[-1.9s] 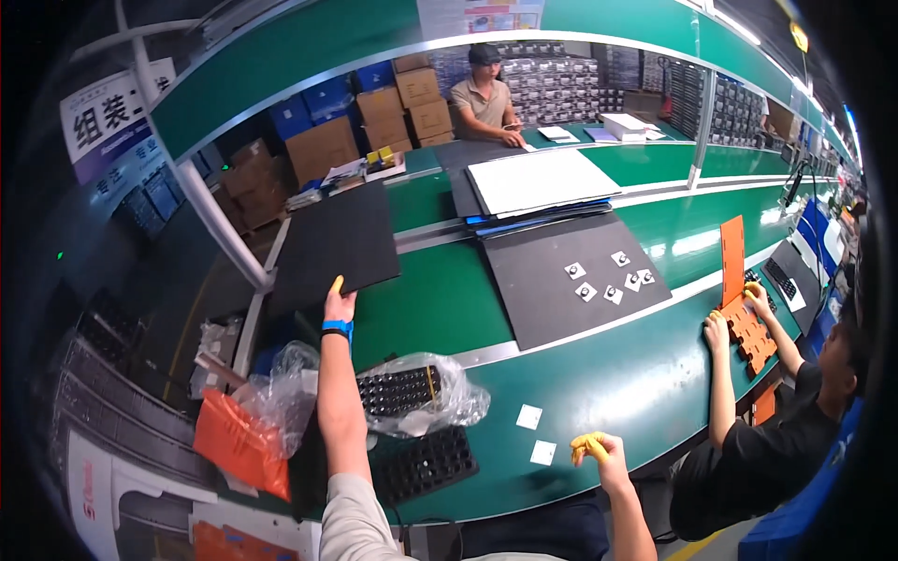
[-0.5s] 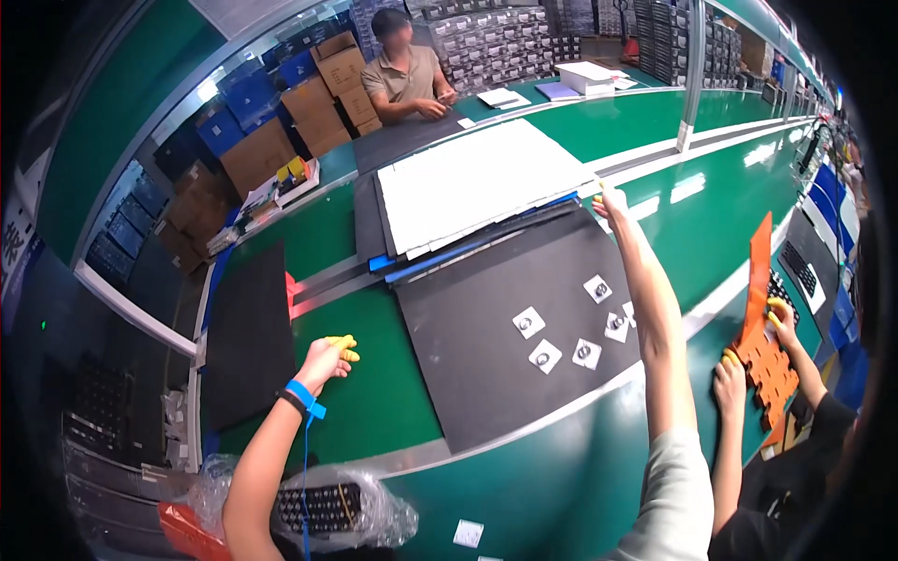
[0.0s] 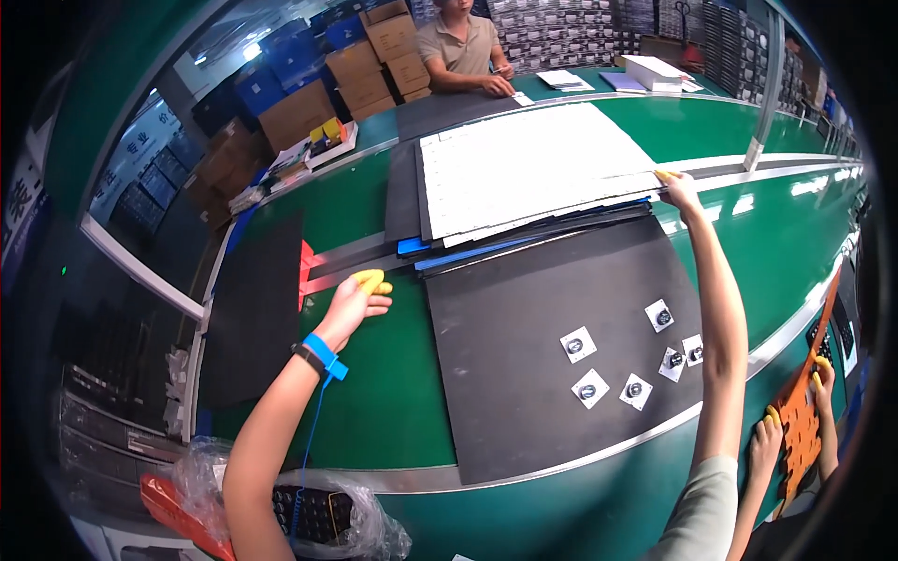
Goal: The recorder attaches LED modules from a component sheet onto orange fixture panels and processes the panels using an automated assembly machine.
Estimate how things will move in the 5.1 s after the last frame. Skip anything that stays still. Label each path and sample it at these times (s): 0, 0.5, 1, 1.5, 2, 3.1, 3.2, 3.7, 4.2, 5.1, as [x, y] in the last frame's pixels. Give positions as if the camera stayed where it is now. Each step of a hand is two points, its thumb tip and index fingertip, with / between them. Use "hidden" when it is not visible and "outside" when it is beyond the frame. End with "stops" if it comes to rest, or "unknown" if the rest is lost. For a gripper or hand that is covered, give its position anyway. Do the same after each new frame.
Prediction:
stack of white LED module sheets on a black board: [533, 165] [519, 170] [520, 176] [527, 184] [523, 200] [522, 210] [519, 210] [542, 227] [656, 388] outside
left hand: [375, 276]/[379, 272] [416, 243]/[409, 229] [404, 244]/[414, 236] [414, 236]/[427, 248] [411, 238]/[433, 251] [388, 243]/[406, 245] [382, 242]/[402, 243] [362, 276]/[388, 276] [366, 409]/[402, 399] outside
right hand: [659, 171]/[653, 172] [646, 156]/[649, 167] [649, 165]/[660, 186] [648, 164]/[646, 165] [646, 168]/[651, 182] [651, 170]/[664, 188] [652, 167]/[664, 187] [690, 176]/[699, 189] [801, 284]/[789, 290] [771, 481]/[773, 469]

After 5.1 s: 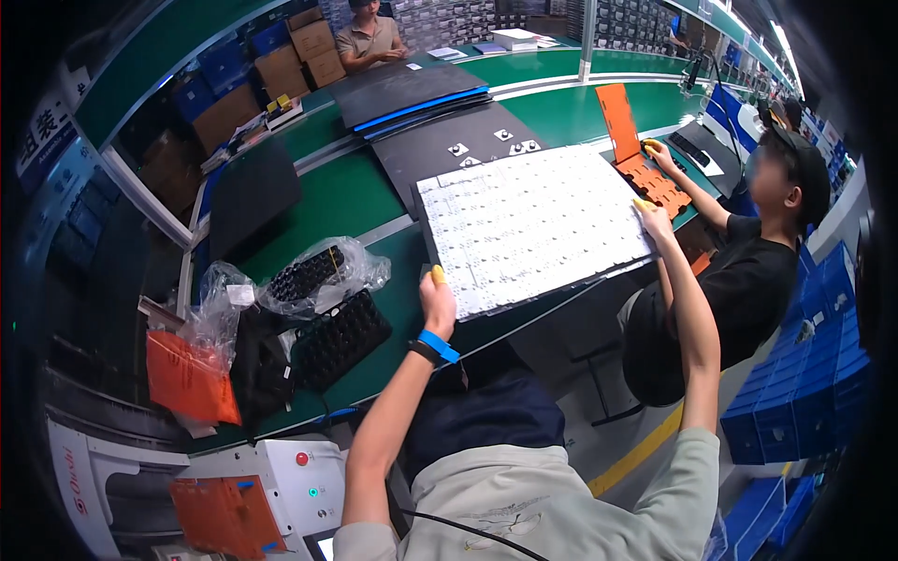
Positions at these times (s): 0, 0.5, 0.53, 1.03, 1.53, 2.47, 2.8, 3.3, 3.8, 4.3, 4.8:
stack of white LED module sheets on a black board: [533, 229] [543, 259] [550, 259] [535, 251] [537, 247] [537, 244] [528, 240] stops
left hand: [438, 264]/[450, 269] [471, 304]/[479, 311] [474, 306]/[482, 313] [465, 309]/[468, 308] [480, 313]/[461, 302] [482, 309]/[462, 295] [488, 319]/[464, 298] [445, 355]/[451, 349] [407, 362]/[391, 342] [389, 331]/[385, 314] [387, 324]/[381, 317]
right hand: [640, 201]/[644, 205] [645, 227]/[645, 207] [646, 229]/[648, 207] [634, 217]/[635, 213] [635, 213]/[641, 224] [626, 207]/[635, 224] [622, 196]/[627, 190] [431, 318]/[422, 291] [409, 313]/[400, 278] [415, 313]/[402, 282] [355, 265]/[358, 253]

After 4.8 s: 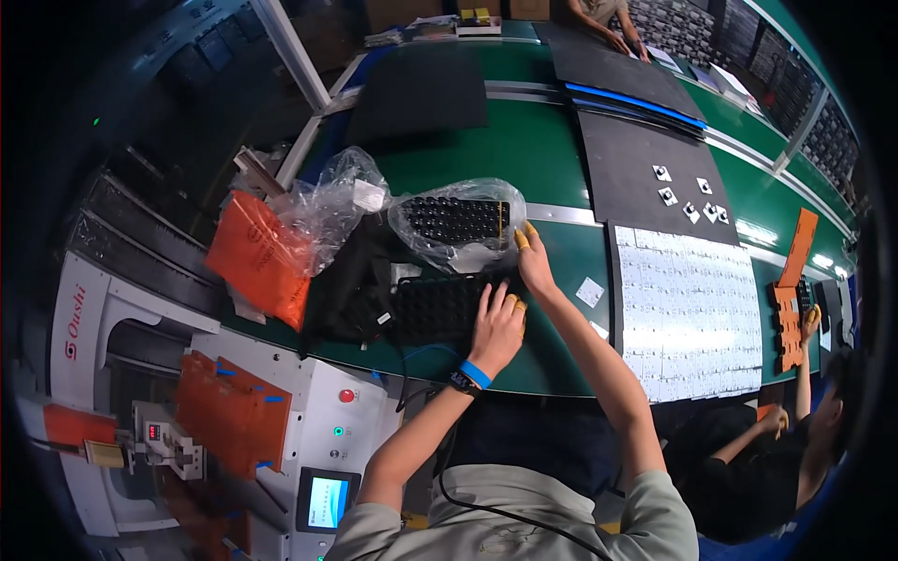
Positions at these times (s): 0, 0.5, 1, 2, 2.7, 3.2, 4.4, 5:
orange hinged fixture panel: [232, 411] [232, 411] [232, 411] [236, 403] [230, 434] [470, 311] [571, 291] [561, 301]
left hand: [520, 317]/[519, 306] [521, 316]/[518, 304] [484, 368]/[477, 351] [252, 420]/[241, 412] [207, 459]/[203, 441] [414, 382]/[404, 332] [520, 350]/[514, 332] [513, 368]/[495, 353]
right hand: [517, 233]/[521, 219] [499, 237]/[502, 223] [543, 210]/[553, 194] [497, 328]/[493, 295] [590, 377]/[590, 349] [533, 396]/[528, 364] [600, 352]/[579, 367] [573, 382]/[562, 389]

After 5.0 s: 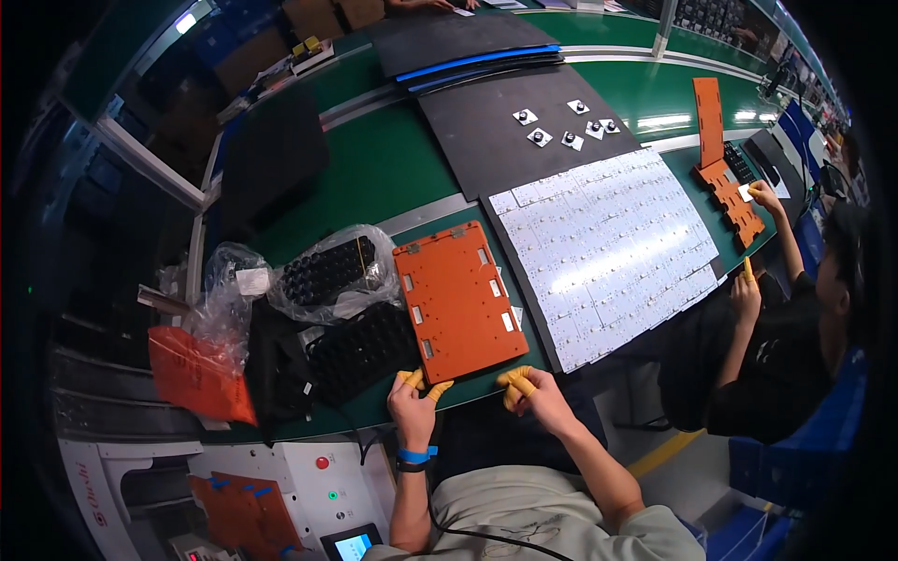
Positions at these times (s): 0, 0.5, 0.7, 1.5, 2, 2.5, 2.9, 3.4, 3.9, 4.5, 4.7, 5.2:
orange hinged fixture panel: [459, 302] [455, 301] [458, 302] [441, 251] [442, 248] [441, 258] [442, 263] [445, 274] [444, 267] [445, 259] [443, 255] [443, 250]
left hand: [447, 382]/[425, 375] [447, 381]/[424, 370] [445, 380]/[423, 366] [450, 379]/[424, 364] [451, 380]/[423, 367] [450, 380]/[421, 367] [447, 372]/[419, 360] stops
right hand: [508, 374]/[502, 383] [472, 364]/[455, 327] [471, 369]/[454, 330] [430, 141]/[456, 116] [456, 186]/[462, 177] [478, 206]/[491, 190] [496, 233]/[509, 211] [473, 263]/[485, 232] [490, 262]/[498, 234] [478, 266]/[478, 248] [481, 267]/[493, 263] [489, 255]/[501, 256]

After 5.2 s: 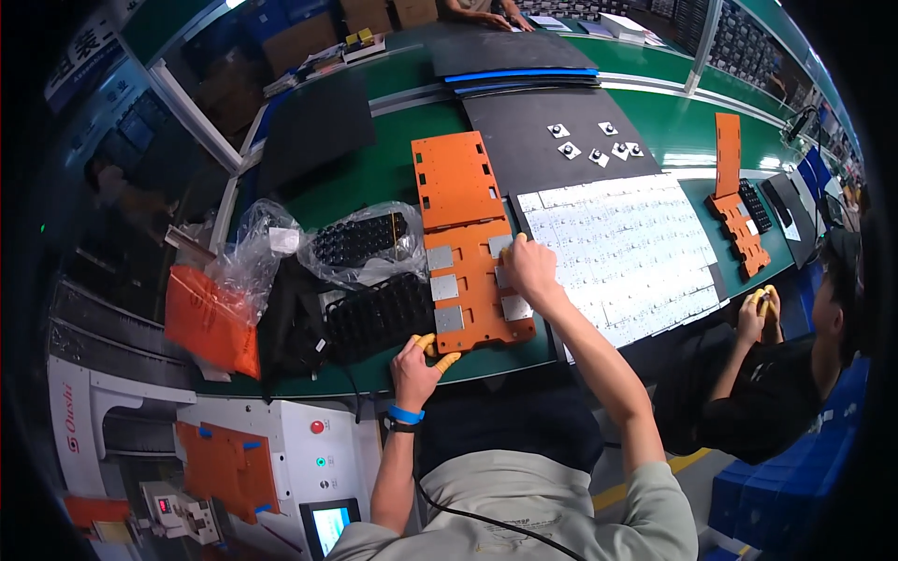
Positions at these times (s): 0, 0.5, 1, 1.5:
orange hinged fixture panel: [469, 236] [465, 240] [464, 254] [459, 264]

